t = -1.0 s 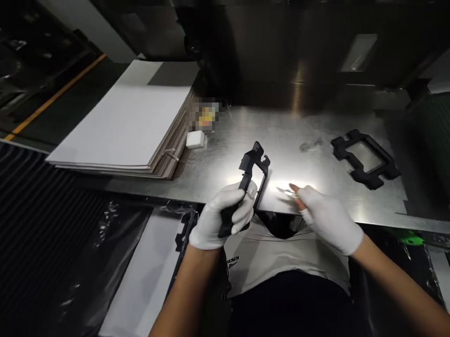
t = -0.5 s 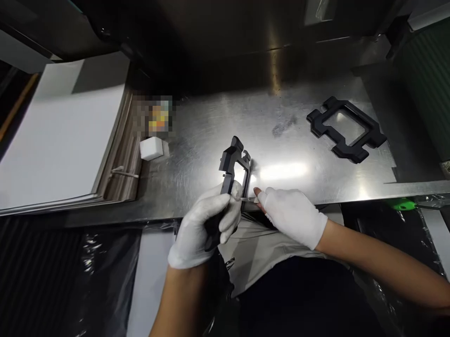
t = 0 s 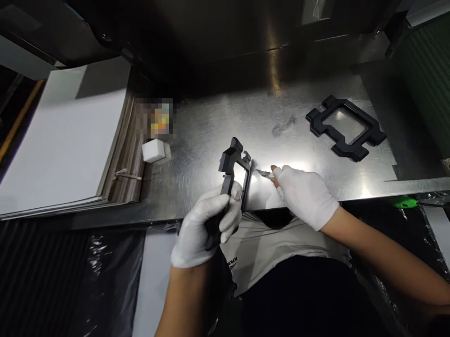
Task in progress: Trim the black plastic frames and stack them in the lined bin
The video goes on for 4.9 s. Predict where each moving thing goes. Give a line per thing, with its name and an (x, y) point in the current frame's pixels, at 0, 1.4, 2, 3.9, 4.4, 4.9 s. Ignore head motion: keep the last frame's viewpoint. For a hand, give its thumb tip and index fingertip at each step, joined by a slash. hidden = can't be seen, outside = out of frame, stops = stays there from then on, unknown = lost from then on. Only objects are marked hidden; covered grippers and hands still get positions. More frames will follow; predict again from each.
black plastic frame: (231, 187) (168, 292) (192, 272) (205, 278) (209, 284) (213, 276)
metal utility knife: (271, 177) (288, 178) stops
small white sponge block: (154, 151) (154, 151) (194, 195) (200, 271) (210, 264) (210, 271)
left hand: (229, 194)/(237, 201) (167, 330)/(190, 284) (208, 313)/(195, 304) (212, 314)/(220, 289) (218, 317)/(228, 284) (221, 309)/(231, 277)
right hand: (275, 176)/(279, 179) (167, 166)/(159, 162) (175, 217)/(170, 203) (194, 283)/(186, 270) (203, 278)/(196, 266) (208, 269)/(199, 257)

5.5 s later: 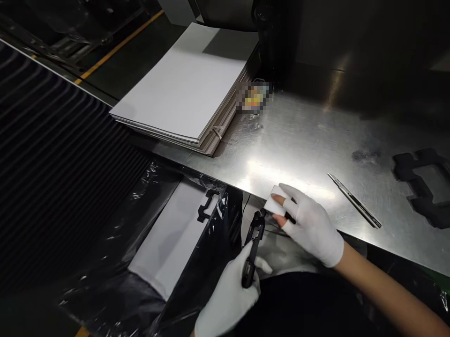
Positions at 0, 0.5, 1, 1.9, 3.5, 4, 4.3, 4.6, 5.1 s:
black plastic frame: (253, 248) (253, 241) (254, 234) (180, 266) (187, 258) stops
black plastic frame: (425, 185) (425, 185) (425, 185) hidden (443, 186) (338, 215) (293, 236) (268, 247) (282, 247)
metal utility knife: (356, 201) (356, 201) (356, 201) (356, 201) (356, 201) (356, 201) (348, 192) (341, 192) (359, 234)
small white sponge block: (277, 201) (250, 270) (246, 271) (283, 165) (238, 119) stops
right hand: (270, 222)/(263, 207) (251, 279)/(243, 267) (247, 266)/(240, 255) (274, 174)/(281, 165) (405, 200)/(417, 188) (311, 248)/(314, 216) (377, 198)/(367, 181) (344, 193)/(348, 190) (360, 233)/(346, 232)

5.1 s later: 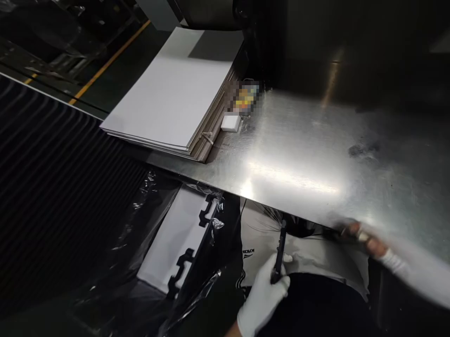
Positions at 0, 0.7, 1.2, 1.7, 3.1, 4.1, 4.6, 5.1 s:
black plastic frame: (280, 253) (291, 248) (292, 250) (290, 248) (275, 263) (275, 255) (259, 278) (304, 192)
metal utility knife: (360, 234) (295, 269) (296, 269) (296, 265) (303, 297) (328, 272) (331, 268) (316, 204)
left hand: (289, 282)/(291, 262) (297, 275)/(298, 277) (299, 274)/(298, 277) (300, 271)/(300, 274) (292, 291)/(285, 296) (274, 257)/(276, 292) (221, 306)/(273, 304) (306, 187)/(311, 202)
right hand: (359, 235)/(346, 233) (295, 265)/(292, 271) (295, 265)/(293, 276) (298, 264)/(295, 275) (302, 293)/(305, 308) (324, 272)/(322, 284) (322, 270)/(319, 274) (317, 207)/(311, 191)

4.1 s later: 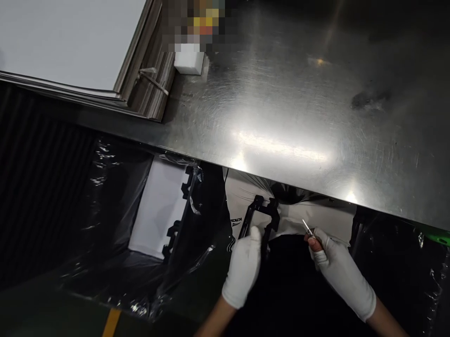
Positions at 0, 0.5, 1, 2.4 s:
black plastic frame: (259, 225) (229, 262) (291, 149) (265, 184)
metal utility knife: (312, 235) (318, 234) (307, 170) (396, 146)
left hand: (257, 226)/(261, 257) (165, 311)/(249, 286) (294, 141)/(299, 165) (198, 195)/(226, 215)
right hand: (309, 237)/(306, 246) (308, 238)/(304, 240) (306, 174)/(301, 156) (347, 168)/(294, 158)

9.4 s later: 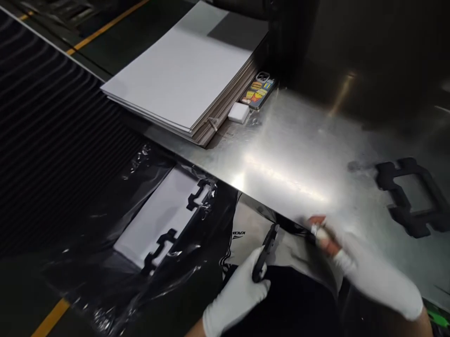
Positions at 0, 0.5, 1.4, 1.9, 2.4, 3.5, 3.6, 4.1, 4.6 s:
black plastic frame: (266, 253) (271, 253) (274, 252) (258, 245) (245, 236) (247, 260) (248, 259) (249, 258) (262, 206)
metal utility knife: (320, 231) (278, 271) (295, 275) (291, 248) (291, 266) (277, 282) (278, 282) (288, 273) (360, 228)
left hand: (266, 288)/(273, 253) (274, 276)/(280, 264) (275, 277)/(283, 267) (236, 235)/(225, 254) (258, 258)/(254, 257) (265, 279)/(258, 277) (266, 279)/(257, 279) (265, 271)/(259, 281) (252, 216)/(274, 223)
right hand: (316, 233)/(308, 236) (273, 269)/(269, 286) (286, 277)/(288, 291) (279, 245)/(281, 254) (288, 265)/(282, 279) (275, 282)/(276, 291) (275, 282)/(276, 293) (285, 274)/(282, 286) (349, 225)/(340, 231)

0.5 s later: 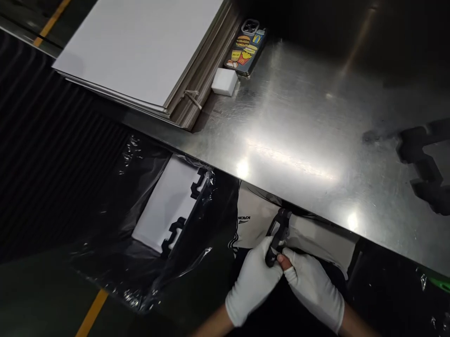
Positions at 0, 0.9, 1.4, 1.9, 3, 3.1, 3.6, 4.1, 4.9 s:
black plastic frame: (277, 238) (280, 236) (262, 231) (248, 223) (254, 243) (254, 243) (255, 242) (253, 200) (309, 166)
metal utility knife: (284, 257) (302, 264) (297, 235) (298, 257) (284, 266) (285, 267) (295, 259) (382, 213) (318, 177)
left hand: (281, 259)/(286, 247) (282, 261)/(289, 250) (237, 224)/(228, 243) (263, 243)/(259, 243) (273, 260)/(266, 259) (273, 260)/(265, 260) (271, 253)/(266, 262) (235, 219)/(273, 218) (311, 168)/(309, 179)
right hand: (279, 253)/(276, 267) (293, 261)/(296, 272) (284, 230)/(287, 238) (295, 252)/(289, 263) (283, 263)/(284, 271) (282, 263)/(284, 272) (292, 258)/(290, 267) (364, 207)/(353, 213) (318, 177)/(313, 176)

